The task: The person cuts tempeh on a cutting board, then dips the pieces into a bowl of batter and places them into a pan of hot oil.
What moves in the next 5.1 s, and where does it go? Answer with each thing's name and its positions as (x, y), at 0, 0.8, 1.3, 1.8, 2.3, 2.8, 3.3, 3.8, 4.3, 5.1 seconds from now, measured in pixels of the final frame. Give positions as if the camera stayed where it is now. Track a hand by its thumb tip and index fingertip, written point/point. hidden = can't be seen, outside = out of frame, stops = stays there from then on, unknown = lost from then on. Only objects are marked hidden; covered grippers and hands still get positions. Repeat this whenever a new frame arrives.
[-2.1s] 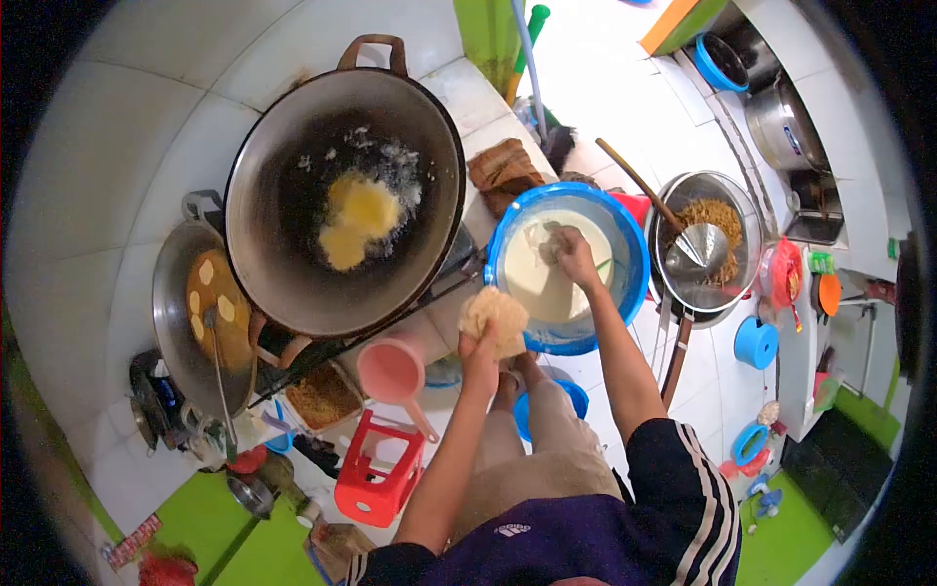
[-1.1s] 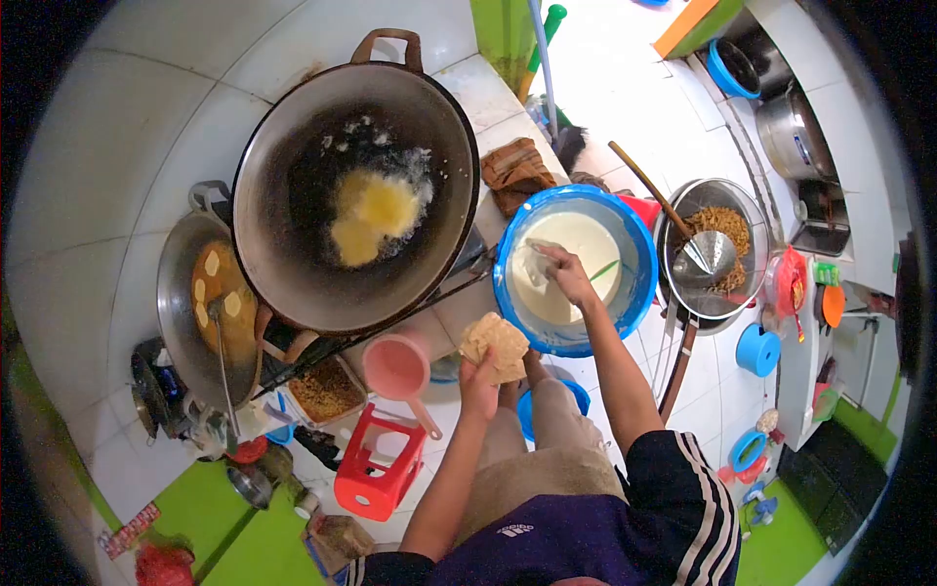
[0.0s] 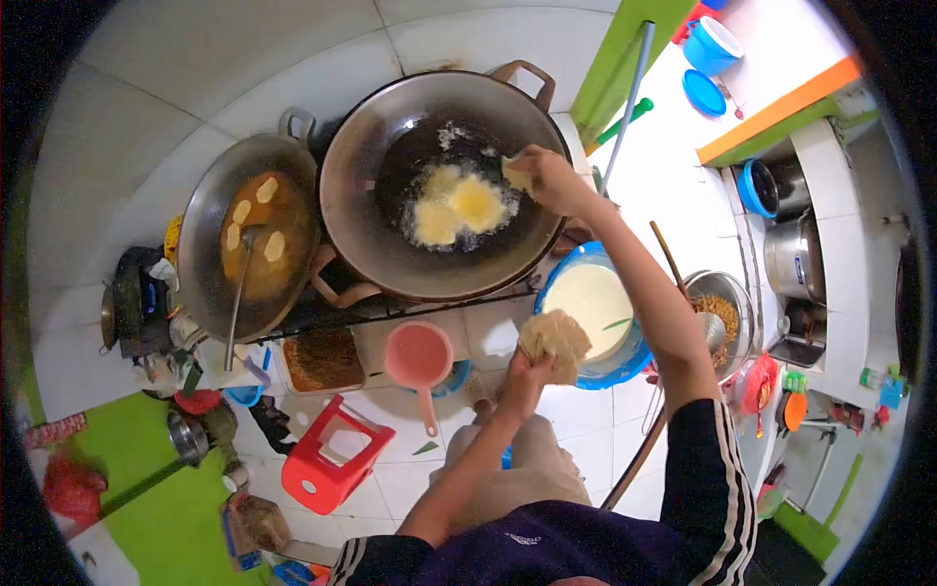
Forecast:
stack of tempeh slices: (553, 343) (557, 316) (542, 362) (534, 363) (533, 370) (531, 372) stops
tempeh slice: (517, 173) (469, 164) stops
tempeh slice: hidden (592, 300) (585, 304) (572, 283) (564, 295) (575, 281) (576, 292) (560, 296) stops
left hand: (554, 356)/(546, 328) (565, 326)/(556, 306) (549, 365)/(543, 349) (540, 366)/(533, 348) (538, 372)/(531, 355) (536, 377)/(531, 359) stops
right hand: (533, 187)/(508, 166) (594, 295)/(587, 292) (588, 310)/(587, 302) (566, 287)/(566, 275) (564, 298)/(563, 288) (577, 288)/(575, 277) (578, 300)/(578, 289) (555, 303)/(557, 291) (564, 298)/(562, 286) (571, 304)/(560, 294)

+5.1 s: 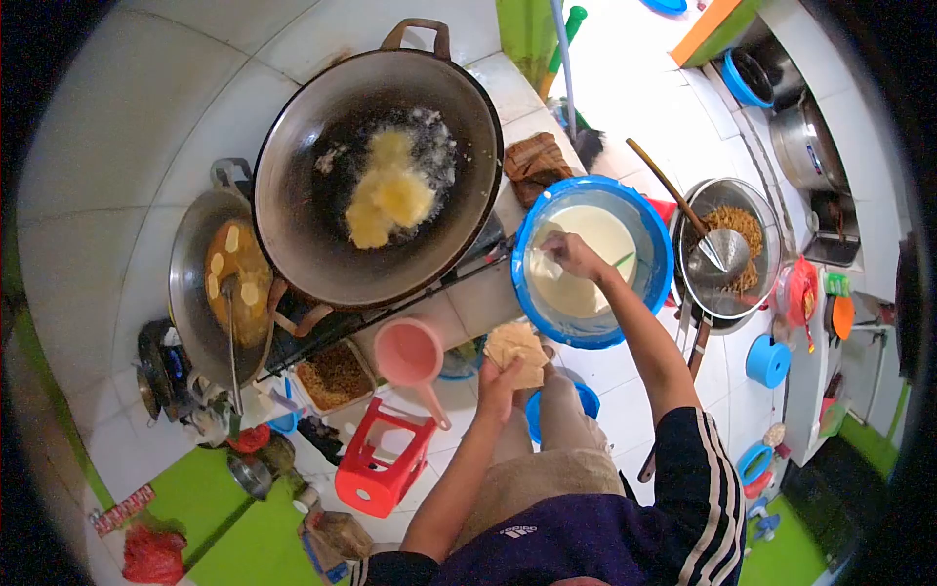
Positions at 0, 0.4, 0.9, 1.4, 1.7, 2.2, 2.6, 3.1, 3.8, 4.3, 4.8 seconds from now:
stack of tempeh slices: (517, 352) (539, 296) (507, 311) (507, 316) (519, 275) (520, 292) (510, 330) (512, 336) (516, 335) (508, 334) (508, 333)
tempeh slice: (545, 255) (563, 236) (418, 168) (397, 154) (397, 154) (397, 154) (397, 154) hidden hidden hidden hidden
tempeh slice: hidden hidden hidden hidden (552, 278) (575, 237) (572, 237) (561, 248) (563, 244) (556, 239) (558, 252)
left hand: (522, 356)/(514, 336) (542, 313)/(534, 280) (514, 329)/(502, 290) (511, 331)/(500, 303) (533, 289)/(527, 265) (517, 296)/(505, 284) (507, 336)/(499, 321) (508, 341)/(502, 327) (515, 341)/(509, 325) (507, 341)/(498, 323) (507, 340)/(498, 324)
right hand: (558, 257)/(542, 249) (583, 242)/(563, 229) (425, 159)/(411, 151) (514, 200)/(497, 185) (563, 270)/(561, 256) (583, 245)/(583, 218) (587, 254)/(578, 235) (569, 260)/(558, 239) (563, 252)/(561, 228) (557, 241)/(555, 234) (565, 253)/(557, 245)

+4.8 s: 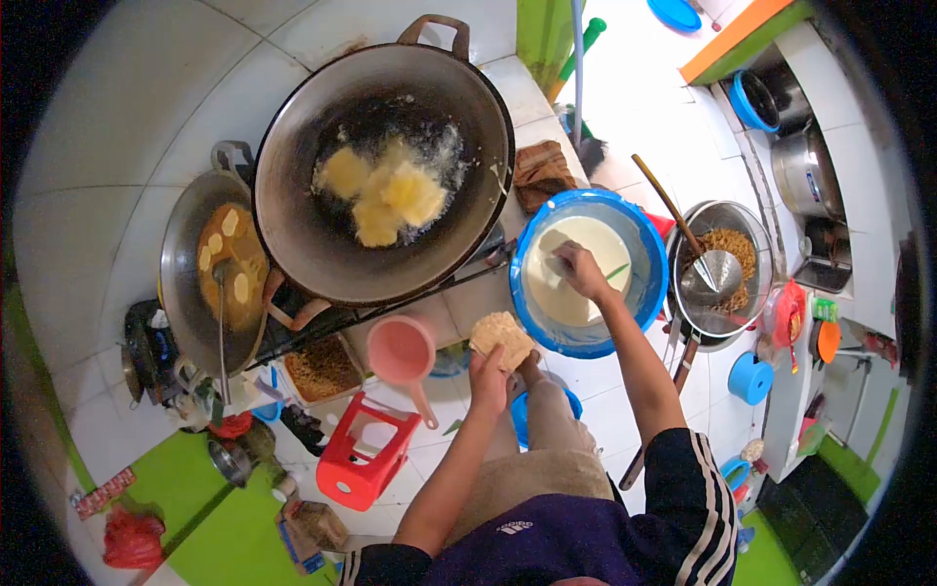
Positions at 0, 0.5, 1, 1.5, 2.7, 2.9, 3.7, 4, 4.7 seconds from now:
stack of tempeh slices: (502, 338) (519, 325) (501, 338) (521, 285) (515, 339) (515, 341) (522, 346) (519, 348) (513, 347)
tempeh slice: (556, 261) (561, 233) (420, 143) (398, 153) stops
tempeh slice: hidden hidden hidden (539, 283) (576, 250) (596, 253) (582, 256) (578, 255) (574, 256)
left hand: (501, 345)/(493, 328) (521, 337)/(515, 317) (494, 350)/(492, 328) (533, 294)/(524, 273) (519, 347)/(509, 326) (518, 347)/(508, 326) (524, 351)/(517, 331) (522, 355)/(514, 333) (516, 352)/(510, 333)
right hand: (563, 263)/(556, 254) (582, 246)/(566, 228) (451, 126)/(427, 113) (554, 271)/(552, 263) (589, 260)/(589, 241) (604, 256)/(604, 240) (597, 266)/(595, 254) (606, 249)/(601, 238) (607, 252)/(605, 234)

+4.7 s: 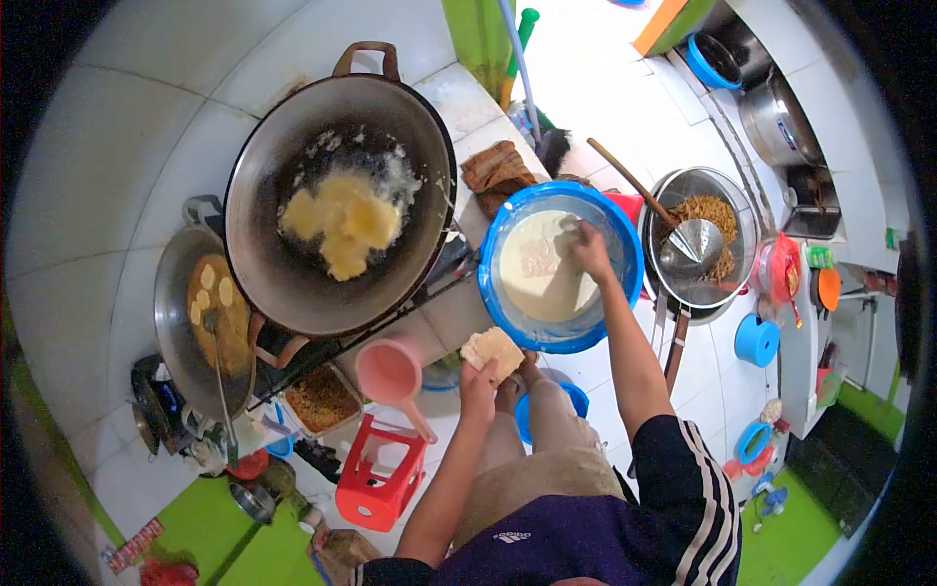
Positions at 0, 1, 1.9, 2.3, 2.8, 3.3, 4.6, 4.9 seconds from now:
stack of tempeh slices: (492, 353) (473, 279) (492, 338) (494, 356) (489, 355) (527, 277) (499, 292) (498, 312)
tempeh slice: (545, 252) (514, 217) (551, 256) (545, 253) (529, 248) (546, 253) (348, 169) (348, 169)
tempeh slice: hidden hidden hidden hidden hidden hidden (528, 286) (552, 239)
left hand: (495, 358)/(488, 340) (497, 294)/(499, 260) (484, 351)/(484, 326) (489, 368)/(488, 344) (482, 366)/(480, 343) (527, 284)/(525, 263) (516, 307)/(509, 282) (500, 319)/(493, 300)
right hand: (577, 242)/(572, 225) (544, 236)/(495, 212) (553, 261)/(559, 243) (559, 261)/(547, 241) (534, 260)/(524, 248) (564, 267)/(542, 250) (531, 271)/(523, 267) (543, 239)/(548, 226)

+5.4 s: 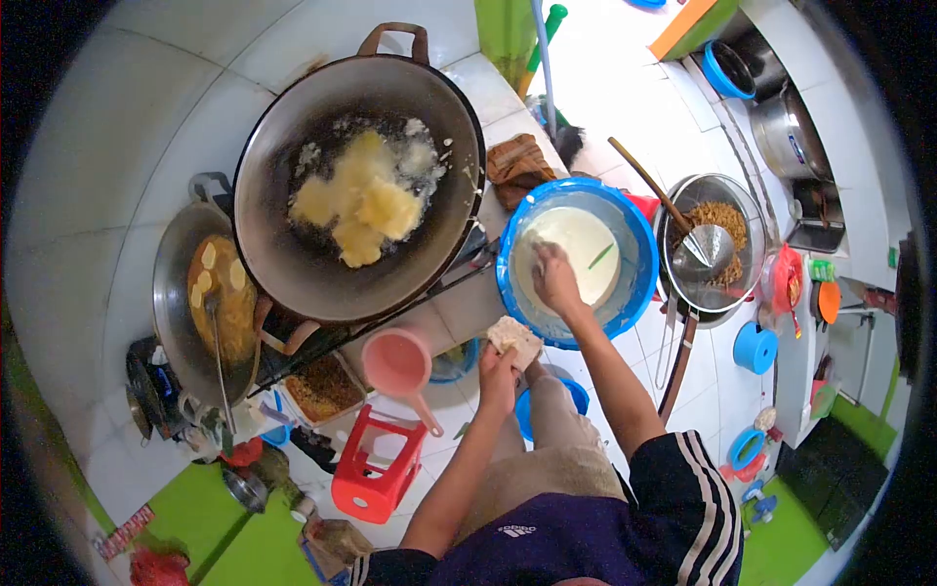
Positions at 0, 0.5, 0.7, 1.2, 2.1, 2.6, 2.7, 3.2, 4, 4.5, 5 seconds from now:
stack of tempeh slices: (514, 341) (506, 348) (507, 348) (506, 351) (564, 273) (531, 303) (533, 321) (525, 298) hidden hidden hidden
tempeh slice: (539, 256) (556, 245) (548, 245) (557, 257) (585, 247) (442, 153) (423, 146) (409, 144) stops
tempeh slice: hidden hidden hidden hidden hidden hidden hidden (532, 295) (561, 242) (557, 241) (554, 236)
left hand: (514, 346)/(512, 328) (502, 352)/(501, 337) (503, 353)/(503, 339) (503, 356)/(501, 340) (554, 265)/(565, 249) (521, 319)/(525, 295) (533, 341)/(532, 315) (517, 317)/(518, 294) (506, 359)/(503, 347) (495, 369)/(492, 357) (496, 373)/(493, 362)
right hand: (538, 268)/(536, 248) (555, 255)/(548, 236) (556, 258)/(547, 238) (554, 269)/(551, 248) (608, 262)/(584, 242) (448, 149)/(419, 142) (430, 141)/(408, 137) (535, 277)/(529, 264) (561, 249)/(564, 236) (560, 253)/(551, 233) (557, 245)/(554, 235)

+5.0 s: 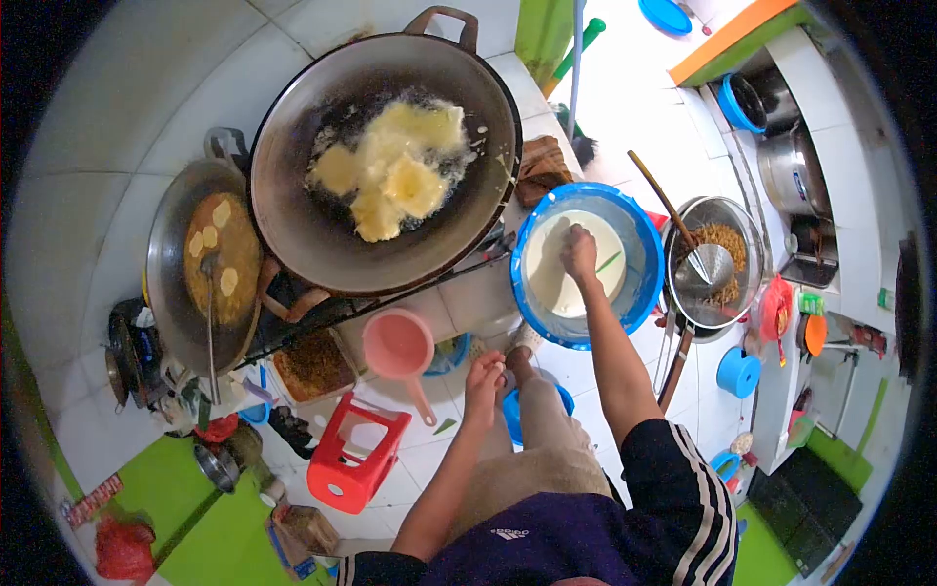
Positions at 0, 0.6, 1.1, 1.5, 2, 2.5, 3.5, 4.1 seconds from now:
tempeh slice: (565, 237) (572, 250) (597, 253) (525, 178) (443, 158) stops
left hand: (500, 365)/(498, 353) (494, 371)/(494, 360) (472, 382)/(473, 371) (439, 400)/(440, 389) (421, 413)/(422, 402) (466, 379)/(468, 373) (532, 291)/(538, 301) (528, 287)/(538, 299)
right hand: (569, 246)/(567, 236) (582, 254)/(573, 244) (609, 259)/(605, 247) (544, 180)/(527, 165) (464, 145)/(442, 130) (549, 304)/(561, 277) (576, 360)/(581, 342) (598, 335)/(615, 315)

